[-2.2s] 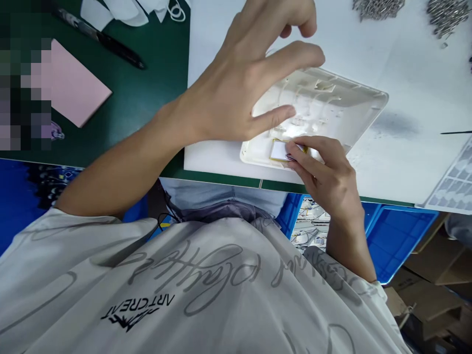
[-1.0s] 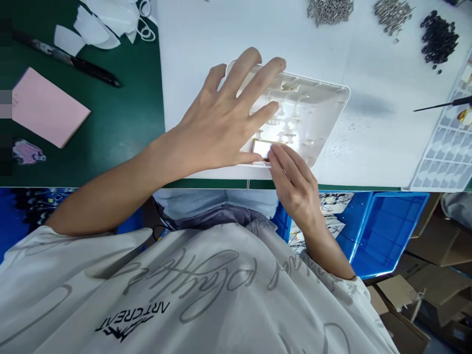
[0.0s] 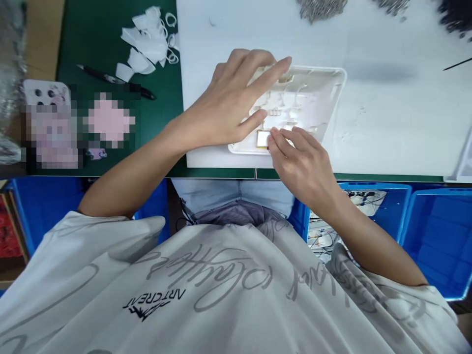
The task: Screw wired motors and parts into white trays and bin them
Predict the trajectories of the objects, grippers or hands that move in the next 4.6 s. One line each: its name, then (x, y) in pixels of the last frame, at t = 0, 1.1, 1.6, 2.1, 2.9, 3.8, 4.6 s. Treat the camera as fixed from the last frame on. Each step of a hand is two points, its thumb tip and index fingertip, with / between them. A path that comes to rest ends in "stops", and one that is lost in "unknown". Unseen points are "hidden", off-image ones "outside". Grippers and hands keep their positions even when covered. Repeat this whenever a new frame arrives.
white plastic tray: (291, 110) (279, 114) (275, 116) (277, 112) (279, 115) (270, 121) (274, 114)
left hand: (264, 111)/(293, 66) (288, 65)/(298, 83) (283, 58)/(293, 80) (272, 74)/(289, 82) (268, 76)/(286, 85) (259, 72)/(278, 84) (272, 69)/(282, 81)
right hand: (277, 154)/(267, 139) (280, 153)/(262, 142) (274, 153)/(264, 138) (275, 147)/(296, 148) (275, 160)/(259, 137) (279, 157)/(265, 141) (278, 157)/(263, 140)

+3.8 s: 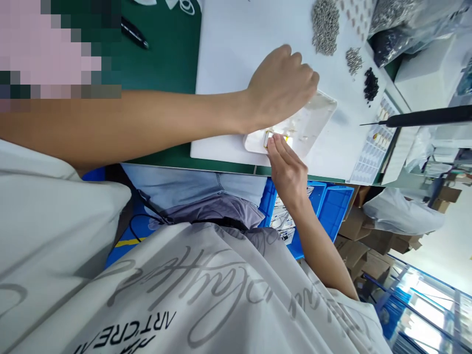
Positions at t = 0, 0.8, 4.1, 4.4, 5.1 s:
white plastic tray: (294, 124) (294, 120) (291, 109) stops
wired black twin-motor assembly: hidden hidden outside hidden (229, 199)
left hand: (292, 74)/(293, 90) (302, 77)/(296, 88) outside unknown

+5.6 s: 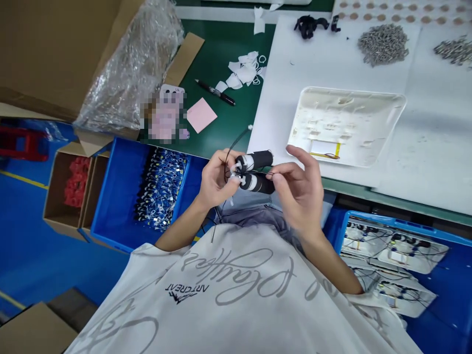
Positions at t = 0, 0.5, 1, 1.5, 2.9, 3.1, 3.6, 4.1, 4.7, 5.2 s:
wired black twin-motor assembly: (251, 172) (241, 180) (256, 180) (257, 179) (261, 174) (260, 178) (262, 178) (257, 178) (261, 181) (262, 186)
left hand: (242, 178)/(233, 172) (236, 180)/(233, 172) (252, 179)/(254, 163) (255, 181)/(255, 168) (262, 191)/(259, 172) (261, 189)/(255, 169) (260, 188)/(256, 175) (256, 183)/(237, 173) (258, 184)/(256, 179) (259, 191)/(257, 192)
right hand: (275, 175)/(286, 149) (288, 169)/(284, 161) (285, 193)/(286, 168) (292, 200)/(288, 204) (263, 182)/(265, 173) (266, 182)/(266, 179) (284, 181)/(283, 182) (277, 188)/(271, 182) (269, 191)/(269, 167) (265, 202)/(265, 187)

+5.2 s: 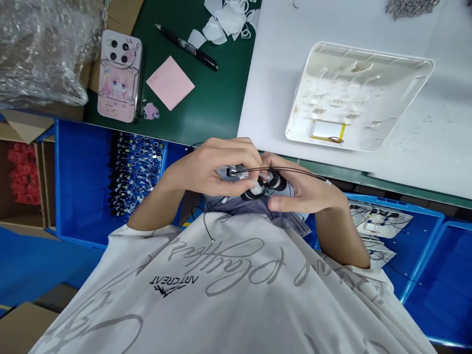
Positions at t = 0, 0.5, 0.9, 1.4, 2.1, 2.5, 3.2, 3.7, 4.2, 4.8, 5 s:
wired black twin-motor assembly: (260, 182) (264, 167) (272, 165) (274, 169) (260, 162) (271, 171) (262, 162) (309, 180) (364, 184) (340, 178) (341, 187)
left hand: (256, 188)/(254, 190) (254, 162)/(252, 164) (256, 163)/(249, 162) (254, 177)/(245, 170) (240, 151)/(232, 152) (256, 165)/(250, 163) (243, 156)/(239, 163) (303, 206)/(302, 211) (318, 211)/(325, 197) (347, 204)/(333, 166) (367, 205)/(372, 182)
right hand: (265, 203)/(262, 181) (278, 189)/(290, 164) (304, 177)/(305, 173) (367, 155)/(349, 161) (303, 197)/(302, 193) (308, 182)/(302, 180) (388, 159)/(385, 148) (310, 194)/(275, 198) (385, 191)/(348, 162) (384, 162)/(355, 147) (343, 168)/(322, 154)

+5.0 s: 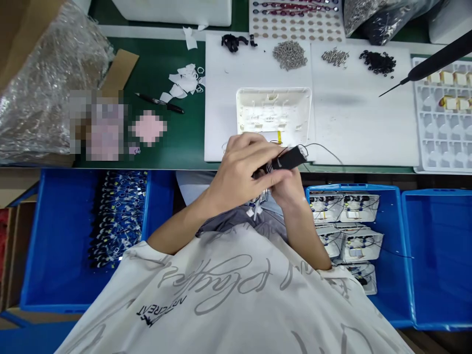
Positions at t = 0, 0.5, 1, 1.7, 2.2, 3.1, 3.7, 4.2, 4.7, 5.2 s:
wired black twin-motor assembly: (271, 167) (274, 154) (279, 106) (275, 103) (279, 112) (274, 105) (280, 102) stops
left hand: (286, 173)/(284, 157) (281, 157)/(274, 153) (257, 114)/(273, 101) (211, 128)/(233, 121) (290, 109)/(287, 110) (286, 109)/(286, 106) (285, 113)/(285, 103) (284, 112)/(285, 105) (285, 113)/(283, 107) (289, 112)/(285, 106)
right hand: (268, 154)/(264, 153) (300, 141)/(276, 148) (291, 93)/(299, 95) (327, 121)/(325, 112) (300, 130)/(309, 110) (319, 100)/(317, 105) (323, 72)/(317, 80) (320, 80)/(313, 87) (322, 77)/(315, 85) (323, 76)/(315, 85)

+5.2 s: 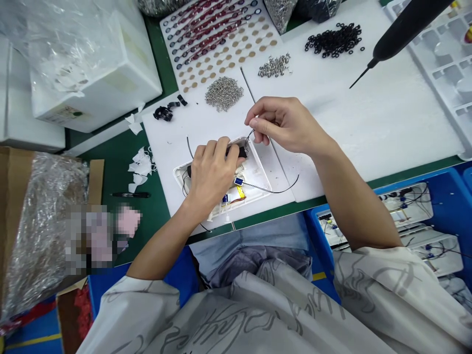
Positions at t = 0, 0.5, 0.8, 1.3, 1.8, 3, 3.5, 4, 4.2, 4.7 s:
wired black twin-motor assembly: (221, 161) (218, 162) (218, 161) (217, 162) (216, 162) (218, 163) (205, 169) (202, 171) (195, 177) (190, 178)
left hand: (241, 158)/(235, 152) (242, 157)/(238, 151) (240, 156)/(239, 154) (240, 155)/(234, 156) (241, 159)/(239, 148) (192, 175)/(207, 167) (173, 184)/(172, 179) (180, 194)/(190, 199) (162, 192)/(170, 199) (146, 196)/(155, 189)
right hand: (247, 123)/(248, 128) (247, 124)/(249, 128) (248, 121)/(249, 125) (248, 125)/(249, 129) (249, 120)/(251, 124) (232, 160)/(232, 155) (207, 174)/(203, 162) (197, 175)/(200, 163) (198, 176)/(198, 165) (198, 176)/(195, 165)

